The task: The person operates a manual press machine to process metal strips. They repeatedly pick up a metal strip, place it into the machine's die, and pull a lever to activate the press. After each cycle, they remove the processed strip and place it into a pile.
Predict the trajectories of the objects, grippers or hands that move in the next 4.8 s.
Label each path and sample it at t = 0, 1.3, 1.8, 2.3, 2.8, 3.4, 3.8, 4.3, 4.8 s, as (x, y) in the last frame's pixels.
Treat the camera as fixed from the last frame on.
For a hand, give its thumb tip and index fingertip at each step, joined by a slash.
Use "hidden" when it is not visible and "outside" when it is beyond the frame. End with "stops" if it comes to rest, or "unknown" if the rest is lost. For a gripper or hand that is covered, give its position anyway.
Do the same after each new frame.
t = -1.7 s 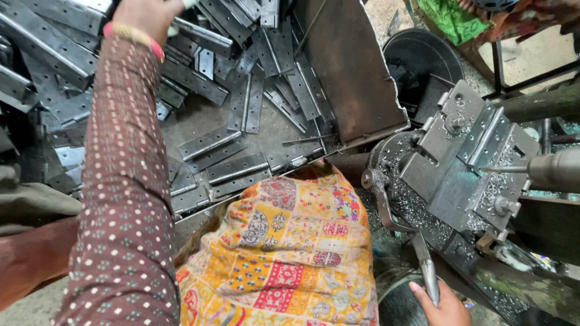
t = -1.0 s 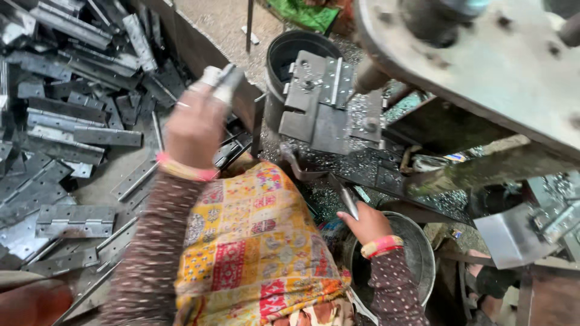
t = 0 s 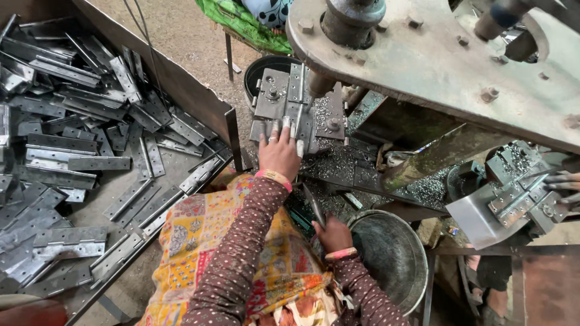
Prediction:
metal machine lever: (311, 199) (311, 194) (309, 194) (326, 187) (318, 184) (308, 196) (315, 183) stops
steel hinge: (298, 125) (298, 103) (299, 92) (305, 151) (283, 113) (295, 119) (296, 107) (296, 101) (295, 94)
left hand: (295, 149)/(292, 139) (293, 133)/(293, 126) (292, 117)/(292, 113) (301, 169)/(303, 159) (290, 139)/(286, 119) (289, 144)/(287, 134) (294, 130)/(290, 125) (296, 130)/(293, 131) (293, 126)/(290, 130)
right hand: (311, 222)/(325, 221) (311, 216)/(329, 213) (310, 216)/(325, 217) (335, 176)/(354, 167) (330, 179)/(347, 172) (309, 219)/(324, 207) (316, 205)/(332, 198) (314, 209)/(331, 202) (315, 211)/(332, 204)

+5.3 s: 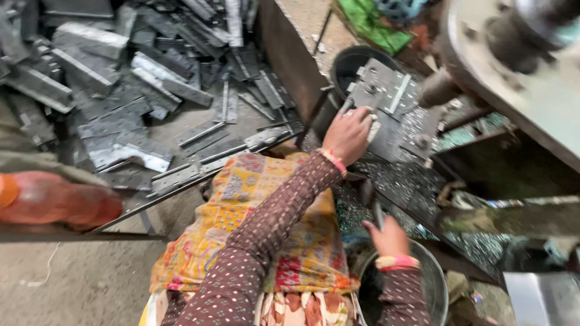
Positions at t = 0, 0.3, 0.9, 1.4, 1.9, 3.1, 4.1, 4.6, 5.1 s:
metal machine lever: (373, 201) (373, 189) (375, 192) (376, 202) (365, 206) (362, 208) (374, 199) (374, 200) (380, 193)
steel hinge: (398, 94) (398, 94) (398, 94) (398, 94) (405, 93) (408, 79) hidden hidden hidden
steel hinge: (225, 102) (227, 92) (238, 98) (372, 123) (386, 131) (389, 118) (399, 109) (400, 101) (391, 117)
left hand: (372, 131)/(372, 120) (241, 103)/(224, 90) (240, 98)/(231, 86) (376, 147)/(367, 123) (378, 157)/(376, 149) (379, 143)/(375, 139) (389, 136)/(383, 134) (385, 125)/(381, 125) (377, 150)/(373, 147)
right hand: (366, 223)/(382, 225) (371, 221)/(387, 228) (370, 218)/(386, 225) (367, 222)/(385, 228) (360, 230)/(374, 230) (356, 229)/(370, 235) (364, 220)/(383, 222) (365, 223)/(383, 225) (386, 203)/(401, 205)

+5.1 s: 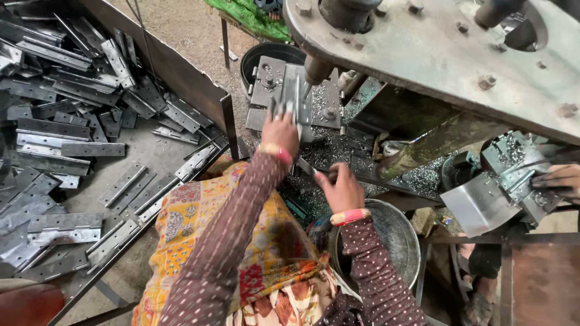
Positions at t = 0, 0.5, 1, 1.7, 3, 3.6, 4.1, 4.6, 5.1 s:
metal machine lever: (311, 170) (315, 173) (314, 172) (314, 174) (311, 191) (308, 171) (315, 170) (316, 183) (315, 178)
steel hinge: (295, 100) (305, 117) (286, 123) (298, 102) (297, 79) stops
steel hinge: (64, 228) (64, 228) (64, 228) (64, 228) (64, 228) (64, 228) (70, 212) (254, 93) (289, 132)
left hand: (293, 134)/(290, 132) (310, 134)/(309, 126) (285, 143)/(278, 127) (293, 126)/(291, 121) (295, 112)/(293, 111) (131, 182)/(130, 180) (80, 208)/(86, 204) (255, 116)/(256, 106) (301, 147)/(287, 135)
right hand: (318, 177)/(334, 174) (331, 168)/(345, 161) (325, 169)/(339, 165) (316, 200)/(331, 191) (313, 209)/(326, 212) (316, 200)/(334, 201) (320, 197)/(337, 198) (317, 203)/(333, 201) (313, 200)/(332, 197)

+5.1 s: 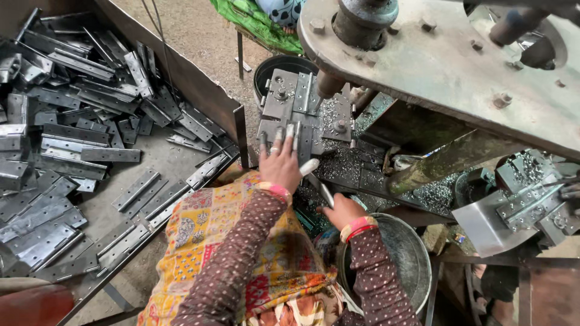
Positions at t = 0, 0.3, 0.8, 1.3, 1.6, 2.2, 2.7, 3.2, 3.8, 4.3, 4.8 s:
metal machine lever: (321, 187) (315, 193) (321, 180) (322, 179) (317, 198) (316, 200) (317, 202) (322, 184) (323, 185) (322, 187) (317, 195)
steel hinge: (307, 94) (305, 82) (309, 74) hidden hidden hidden hidden hidden hidden hidden hidden
steel hinge: (295, 140) (303, 120) (305, 111) (304, 111) (305, 108) (307, 100) (311, 94) (304, 132) (280, 124) (306, 126) (305, 117)
left hand: (307, 156)/(293, 143) (306, 135)/(299, 129) (305, 133)/(300, 128) (303, 141)/(297, 135) (304, 129)/(299, 126) (307, 129)/(301, 128) (305, 124)/(301, 126) (308, 164)/(302, 158) (307, 130)/(307, 121) (304, 149)/(300, 137) (300, 141)/(297, 132)
right hand: (319, 209)/(338, 206) (318, 216)/(332, 211) (322, 203)/(340, 201) (318, 200)/(338, 200) (316, 218)/(330, 219) (316, 220)/(330, 219) (317, 222)/(333, 225) (330, 180)/(348, 178) (333, 181)/(351, 178) (321, 198)/(337, 193) (316, 218)/(334, 206)

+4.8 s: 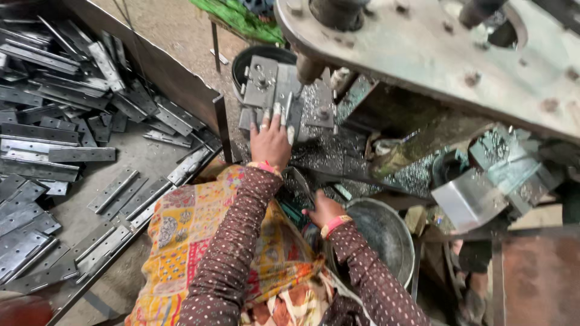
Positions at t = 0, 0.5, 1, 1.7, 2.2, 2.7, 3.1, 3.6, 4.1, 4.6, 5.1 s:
metal machine lever: (304, 187) (305, 191) (303, 186) (304, 176) (307, 183) (313, 172) (305, 172) (307, 177) (312, 178) (306, 191) (309, 184)
steel hinge: (287, 109) (290, 114) (287, 99) (286, 86) (289, 82) (289, 82) (289, 82) (289, 82) (289, 82) (294, 77) hidden
steel hinge: hidden hidden hidden hidden hidden hidden (48, 213) (171, 111) (293, 127) (293, 116) (292, 100)
left hand: (284, 133)/(281, 124) (284, 140)/(283, 134) (284, 133)/(282, 125) (285, 123)/(282, 122) (278, 125)/(275, 125) (5, 228)/outside (31, 221)/(32, 222) (171, 129)/(166, 124) (304, 154)/(291, 141) (290, 138)/(289, 132) (293, 127)/(289, 124)
right hand: (304, 209)/(320, 196) (306, 211)/(320, 202) (304, 209)/(316, 204) (304, 204)/(322, 194) (307, 211)/(323, 208) (321, 202)/(339, 201) (312, 199)/(329, 201) (310, 201)/(327, 198) (310, 199)/(328, 192) (307, 219)/(322, 216) (312, 201)/(326, 196)

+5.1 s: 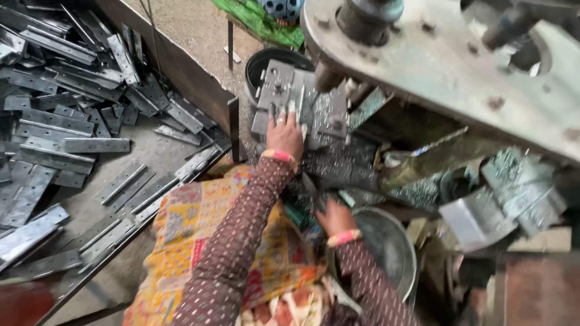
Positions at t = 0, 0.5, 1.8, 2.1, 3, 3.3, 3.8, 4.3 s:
metal machine lever: (311, 190) (306, 196) (310, 192) (324, 186) (311, 178) (306, 195) (311, 186) (313, 183)
steel hinge: (300, 105) (297, 105) (299, 91) (305, 149) (291, 121) (300, 118) (297, 104) (300, 102)
left hand: (299, 132)/(295, 129) (294, 132)/(292, 129) (294, 120)/(292, 119) (299, 170)/(299, 156) (294, 146)/(287, 134) (294, 145)/(292, 138) (295, 132)/(291, 127) (299, 131)/(295, 130)
right hand: (312, 208)/(327, 203) (304, 218)/(321, 217) (307, 215)/(324, 212) (326, 175)/(344, 170) (318, 181)/(340, 172) (306, 218)/(318, 208) (312, 209)/(326, 203) (311, 206)/(330, 201)

